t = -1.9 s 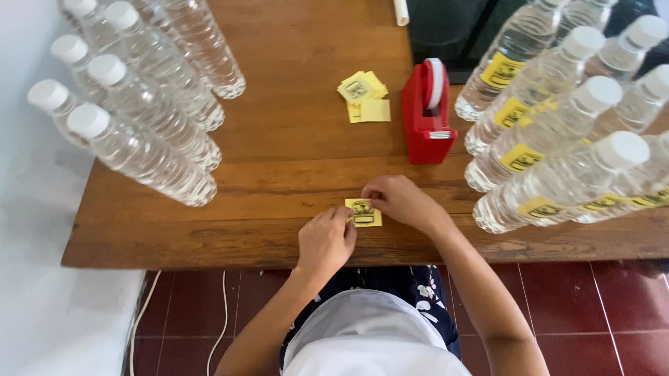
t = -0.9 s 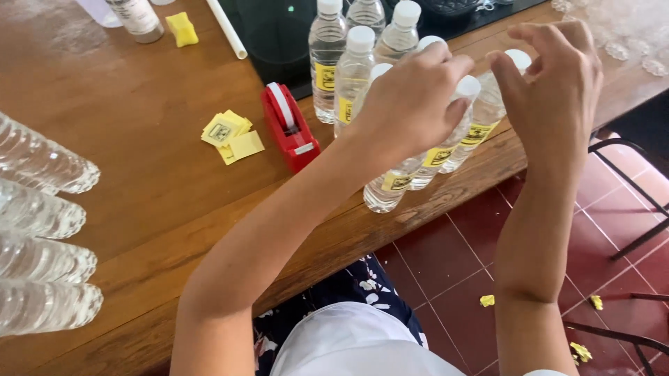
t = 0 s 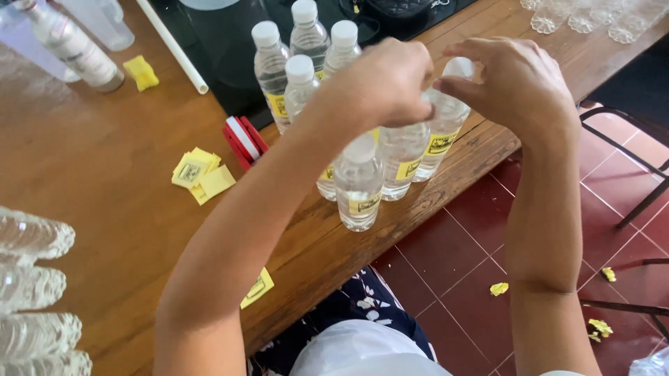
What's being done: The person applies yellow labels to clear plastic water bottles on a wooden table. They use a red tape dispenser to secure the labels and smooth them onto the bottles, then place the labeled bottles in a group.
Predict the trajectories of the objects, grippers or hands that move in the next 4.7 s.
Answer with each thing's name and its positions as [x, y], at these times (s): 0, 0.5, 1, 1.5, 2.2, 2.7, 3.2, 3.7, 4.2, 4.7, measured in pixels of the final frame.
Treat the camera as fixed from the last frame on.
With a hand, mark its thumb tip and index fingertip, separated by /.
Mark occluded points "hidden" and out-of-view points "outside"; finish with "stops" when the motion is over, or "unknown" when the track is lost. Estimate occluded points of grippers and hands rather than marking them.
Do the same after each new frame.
left hand: [431, 116]/[425, 101] [345, 45]/[358, 15] [347, 49]/[365, 21] [310, 31]/[307, 16] [283, 26]/[261, 12] [268, 50]/[280, 29] [340, 133]/[354, 101] [333, 129]/[349, 98] [278, 39]/[260, 9] [283, 41]/[275, 30]
right hand: [445, 86]/[444, 56] [361, 89]/[360, 66] [365, 87]/[358, 66] [339, 53]/[339, 40] [329, 44]/[317, 12] [357, 170]/[349, 150] [358, 175]/[342, 141] [365, 178]/[341, 142] [286, 83]/[294, 53] [290, 86]/[289, 63]

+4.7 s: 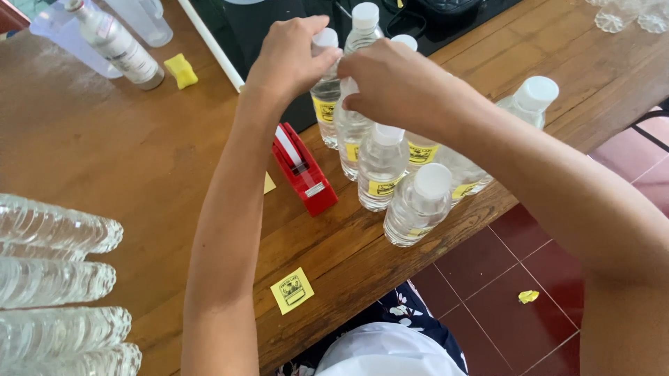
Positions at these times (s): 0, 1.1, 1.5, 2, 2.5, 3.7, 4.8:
yellow printed label: [292, 289] [278, 297] [260, 298] [254, 301] [252, 309] stops
red tape dispenser: [303, 170] [303, 170] [303, 170] [303, 170] [291, 165] [267, 157] [266, 160]
left hand: [338, 53]/[329, 40] [277, 314]/[275, 299] [273, 327]/[257, 305] [274, 329]/[260, 307] [282, 286]/[267, 262] [279, 218]/[265, 188] [267, 208]/[256, 193]
right hand: [347, 104]/[346, 78] [284, 300]/[293, 298] [276, 315]/[271, 295] [278, 317]/[271, 296] [288, 215]/[318, 167] [263, 208]/[282, 175] [284, 225]/[285, 222]

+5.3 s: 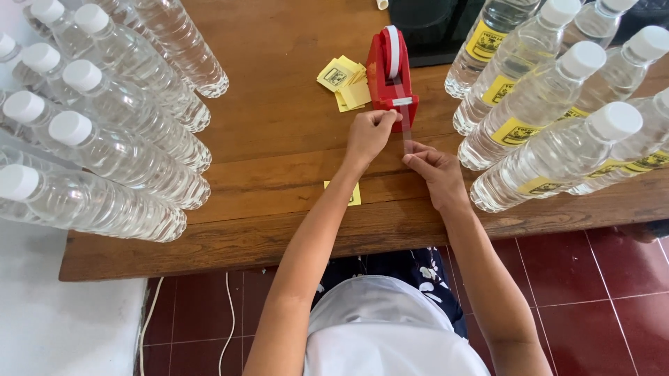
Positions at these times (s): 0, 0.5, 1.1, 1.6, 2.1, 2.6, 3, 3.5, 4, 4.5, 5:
strip of clear tape: [407, 132] [406, 133] [409, 133] [403, 142] [372, 172] [349, 189] [347, 194] [351, 193] [347, 193] stops
left hand: [398, 112]/[403, 113] [406, 111]/[404, 120] [409, 112]/[408, 117] [402, 120]/[400, 125] [361, 155]/[356, 149] [324, 182]/[322, 176] [312, 192]/[300, 174] [320, 199]/[319, 194] stops
right hand: [400, 159]/[402, 158] [412, 151]/[404, 157] [406, 159]/[406, 164] [405, 161]/[404, 165] [386, 189]/[380, 179] [374, 194]/[371, 189] [368, 198]/[372, 149] [374, 192]/[376, 170] [364, 191]/[378, 171] stops

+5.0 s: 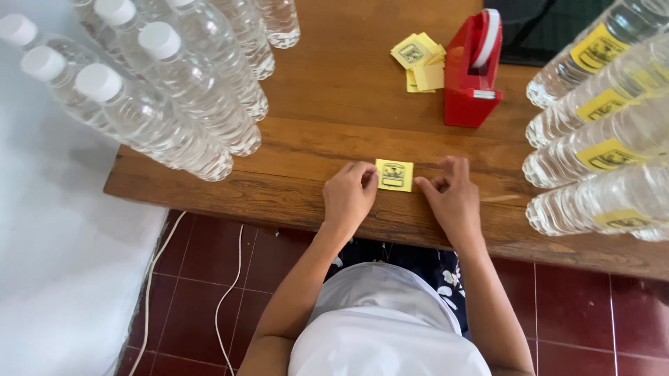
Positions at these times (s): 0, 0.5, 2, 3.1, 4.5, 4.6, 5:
yellow printed label: [394, 175] [373, 174] [138, 166] [465, 58] [441, 153] [442, 149] [442, 146]
clear plastic water bottle: [160, 127] [160, 127] [208, 160] [463, 129] [456, 119] stops
strip of clear tape: [399, 178] [383, 173] [132, 165] [471, 57] [445, 154] [445, 151] [446, 147]
left hand: [376, 175]/[375, 172] [345, 182]/[342, 176] [237, 184]/[123, 204] [463, 152]/[420, 78] [415, 153]/[416, 144] [413, 144]/[418, 135] [426, 133]/[426, 127]
right hand: [418, 180]/[441, 166] [411, 175]/[425, 164] [157, 151]/[114, 84] [473, 81]/[565, 25] [467, 161]/[496, 141] [464, 157]/[493, 136] [459, 149]/[486, 132]

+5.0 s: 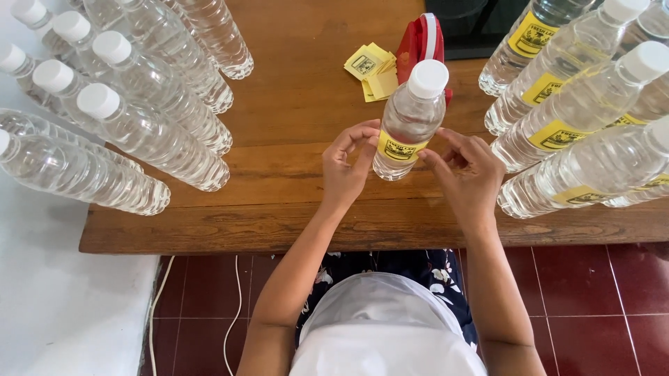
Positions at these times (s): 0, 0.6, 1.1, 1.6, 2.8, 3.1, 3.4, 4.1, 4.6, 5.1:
strip of clear tape: [402, 150] [403, 150] [431, 159] hidden hidden hidden hidden hidden hidden [424, 153]
left hand: [381, 140]/[380, 134] [380, 131]/[376, 115] [422, 173]/[434, 162] [426, 165]/[427, 169] [427, 165]/[429, 166] [427, 166]/[429, 166] [427, 165]/[429, 165] [426, 165]/[427, 167] [429, 165]/[440, 153] [388, 173]/[368, 131]
right hand: [416, 151]/[437, 130] [417, 151]/[436, 132] [451, 164]/[460, 144] [453, 163]/[464, 140] [446, 166]/[454, 149] [444, 167]/[449, 152] [444, 168]/[450, 151] [443, 164]/[451, 149] [439, 165]/[440, 161] [440, 156]/[440, 157]

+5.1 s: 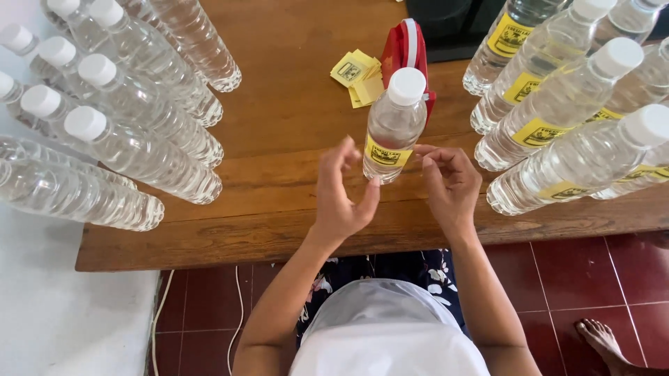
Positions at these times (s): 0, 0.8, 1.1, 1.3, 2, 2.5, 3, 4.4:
yellow printed label: [388, 155] [386, 156] [386, 156] [389, 160] [390, 205] [397, 215] [384, 229] [390, 227]
clear plastic water bottle: [394, 127] [394, 127] [393, 128] [395, 131] [391, 184] [399, 197] [382, 207] [389, 207]
left hand: [374, 177]/[351, 138] [408, 174]/[378, 114] [408, 173]/[379, 117] [410, 184]/[385, 131] [413, 243]/[369, 186] [378, 244]/[374, 192] [367, 221]/[378, 182] [372, 224]/[380, 180]
right hand: [425, 158]/[425, 159] [421, 145]/[421, 146] [423, 140]/[427, 137] [429, 149]/[416, 123] [424, 209]/[390, 174] [401, 218]/[396, 180] [380, 232]/[384, 181] [425, 221]/[387, 171]

